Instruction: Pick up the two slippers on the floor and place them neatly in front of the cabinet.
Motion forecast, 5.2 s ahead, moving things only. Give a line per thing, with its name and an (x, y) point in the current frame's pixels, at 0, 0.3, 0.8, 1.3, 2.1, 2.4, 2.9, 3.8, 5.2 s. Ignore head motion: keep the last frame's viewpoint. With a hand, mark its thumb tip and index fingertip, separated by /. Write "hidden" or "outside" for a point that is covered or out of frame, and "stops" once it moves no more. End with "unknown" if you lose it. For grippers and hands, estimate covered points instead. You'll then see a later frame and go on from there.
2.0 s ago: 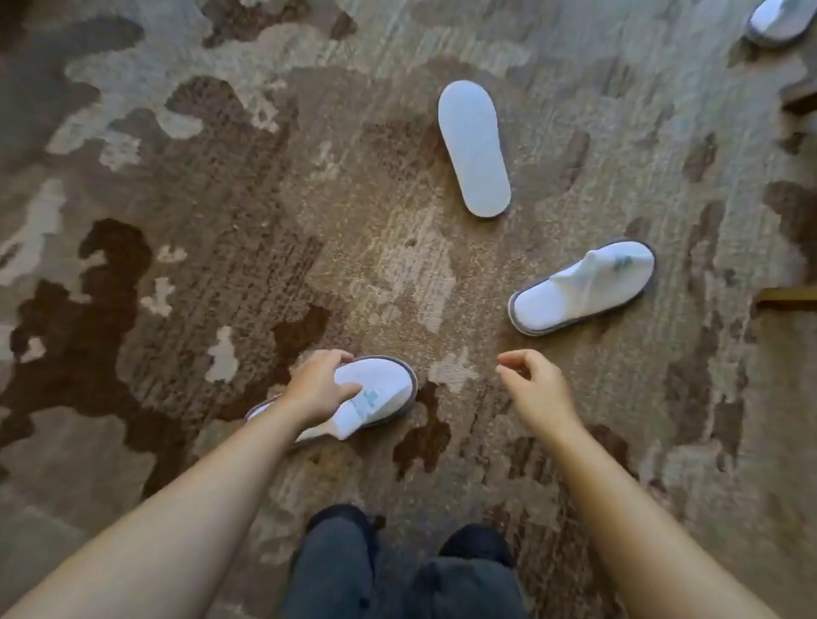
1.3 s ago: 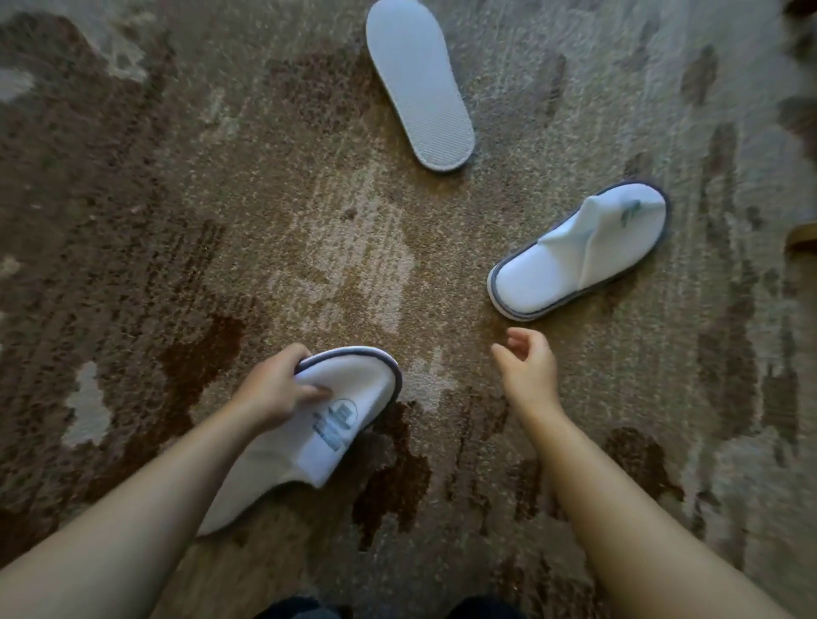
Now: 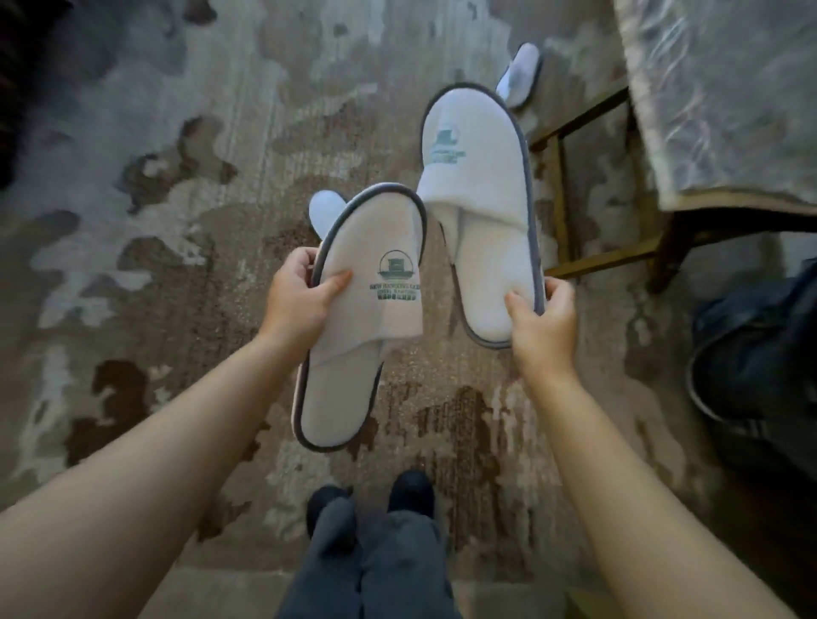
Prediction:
white slipper with gray trim: (359, 316) (512, 231) hidden hidden hidden hidden outside outside outside
white slipper with gray trim: (481, 214) (800, 112) hidden hidden hidden hidden outside outside outside
left hand: (349, 263)/(337, 261) (517, 115)/(509, 82) unknown
right hand: (511, 285)/(529, 272) outside unknown

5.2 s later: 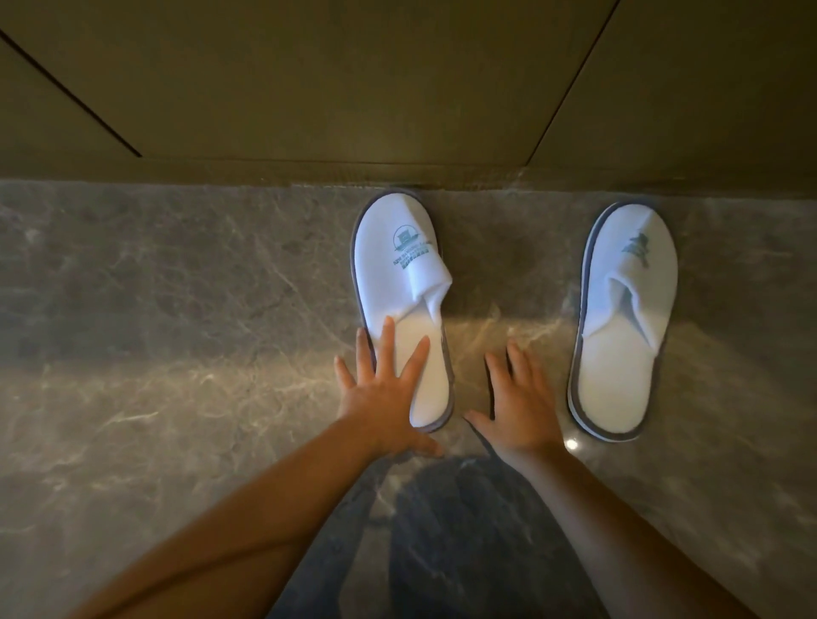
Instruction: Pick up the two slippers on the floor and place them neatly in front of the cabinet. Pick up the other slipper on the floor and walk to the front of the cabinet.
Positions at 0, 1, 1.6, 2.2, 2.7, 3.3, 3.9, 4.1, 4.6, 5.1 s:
white slipper with gray trim: (402, 306) (402, 298) (401, 297) (401, 299) (395, 329) (395, 329) (395, 329) hidden hidden hidden
white slipper with gray trim: (623, 319) (627, 314) (532, 303) (532, 301) (582, 294) (582, 294) hidden hidden hidden hidden
left hand: (443, 430)/(421, 332) (427, 421)/(418, 330) (428, 419)/(416, 331) (428, 419)/(418, 332) (385, 429)/(363, 336) unknown
right hand: (463, 403)/(484, 344) (554, 387)/(639, 356) (496, 395)/(564, 345) (486, 393)/(559, 347) (600, 406)/(596, 353) unknown

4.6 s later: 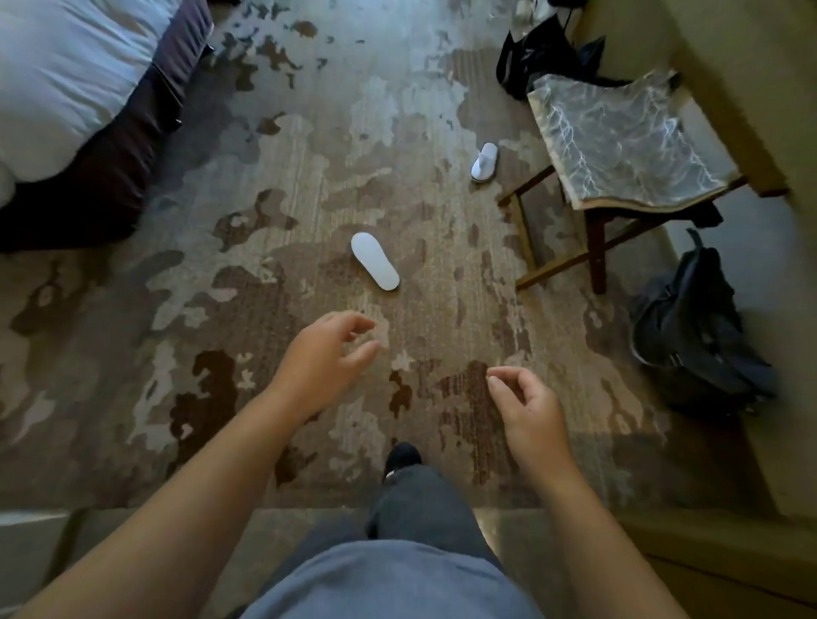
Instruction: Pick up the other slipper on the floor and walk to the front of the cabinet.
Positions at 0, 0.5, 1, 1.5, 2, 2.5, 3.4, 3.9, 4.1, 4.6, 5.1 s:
white slipper with gray trim: (374, 260) (374, 260) (374, 260) (374, 258) (372, 272) (395, 123) outside (470, 11) (471, 63) (473, 143) (485, 84)
white slipper with gray trim: (484, 162) (484, 162) (484, 162) (484, 162) (484, 162) (484, 162) (484, 162) (484, 162) (484, 162) (483, 164) (517, 70)
left hand: (378, 336)/(376, 316) (319, 173)/(317, 172) (366, 130)/(360, 135) (371, 232)/(356, 232) (370, 244)/(363, 247) (401, 87)/(398, 76) outside outside (483, 36)/(485, 28) (479, 121)/(480, 119) (493, 55)/(494, 51)
right hand: (488, 375)/(480, 370) (414, 107)/(410, 106) (431, 118)/(430, 119) (406, 208)/(404, 208) (398, 227)/(397, 226) (444, 99)/(441, 91) outside (528, 16)/(530, 21) (506, 79)/(512, 86) (482, 159)/(498, 166) (513, 74)/(517, 74)

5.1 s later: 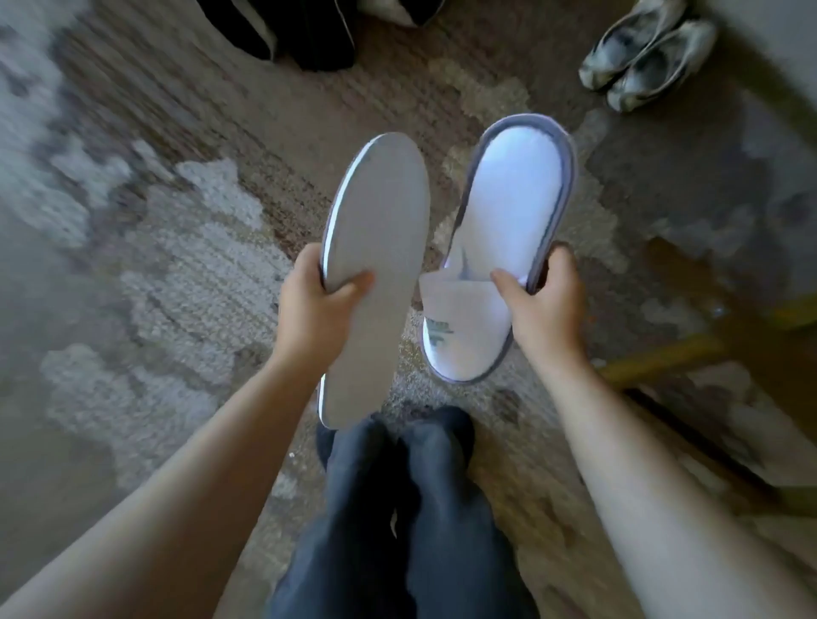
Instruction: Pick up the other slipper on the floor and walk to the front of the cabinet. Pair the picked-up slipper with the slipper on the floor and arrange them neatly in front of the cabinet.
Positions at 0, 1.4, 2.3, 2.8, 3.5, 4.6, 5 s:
white slipper with gray trim: (373, 278) hidden hidden hidden hidden outside outside
white slipper with gray trim: (498, 249) hidden hidden hidden hidden outside outside

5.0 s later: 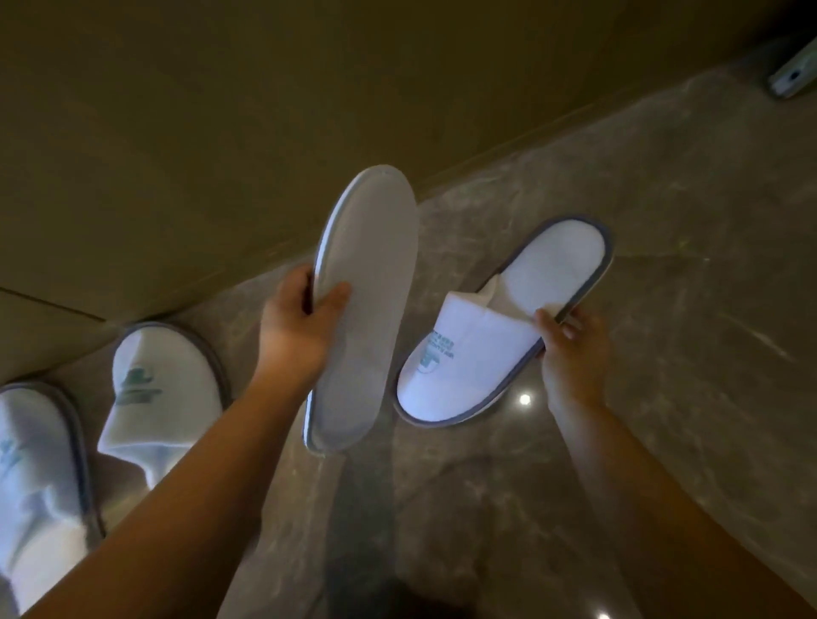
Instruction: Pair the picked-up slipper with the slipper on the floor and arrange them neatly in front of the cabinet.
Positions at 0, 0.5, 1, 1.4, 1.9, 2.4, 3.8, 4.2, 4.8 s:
white slipper with gray trim: (361, 306) (380, 320) (364, 352) (384, 380) (337, 380) (340, 372) (459, 311) stops
white slipper with gray trim: (502, 322) (471, 313) (471, 313) (471, 313) (471, 313) (471, 313) (471, 313) (581, 237) (567, 221)
left hand: (344, 281)/(341, 280) (373, 296)/(378, 276) (338, 404)/(327, 344) (363, 404)/(348, 327) (334, 401)/(322, 361) (323, 376)/(313, 367) (427, 350)/(418, 318) (471, 327)/(454, 308) (491, 265)/(474, 251)
right hand: (533, 310)/(546, 311) (474, 245)/(478, 226) (440, 359)/(444, 327) (462, 337)/(460, 323) (370, 359)/(384, 337) (389, 388)/(410, 358) (578, 299)/(587, 278) (539, 255)/(556, 227) (556, 199)/(564, 196)

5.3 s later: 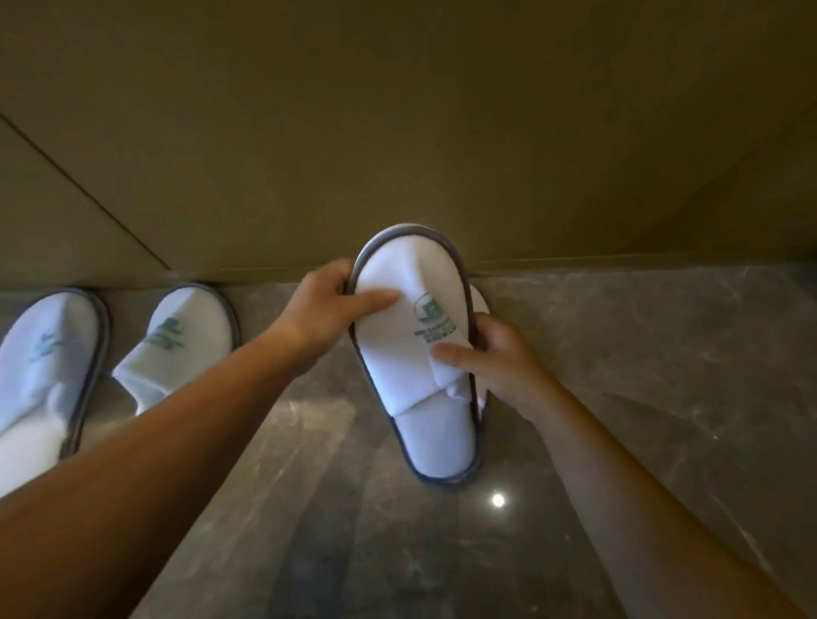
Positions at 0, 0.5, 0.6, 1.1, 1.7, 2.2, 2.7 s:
white slipper with gray trim: (481, 319) (481, 319) (481, 319) (441, 367) (438, 372) (406, 375) (417, 374)
white slipper with gray trim: (419, 354) (267, 414) (273, 408) (289, 385) (290, 388) (296, 386) (297, 386)
left hand: (401, 294)/(389, 284) (290, 397)/(272, 383) (287, 396)/(263, 383) (324, 486)/(315, 399) (339, 502)/(321, 411) stops
right hand: (425, 347)/(433, 326) (333, 375)/(371, 355) (341, 399)/(376, 360) (402, 442)/(432, 384) (404, 448)/(447, 385) (386, 455)/(424, 384) (392, 451)/(435, 384)

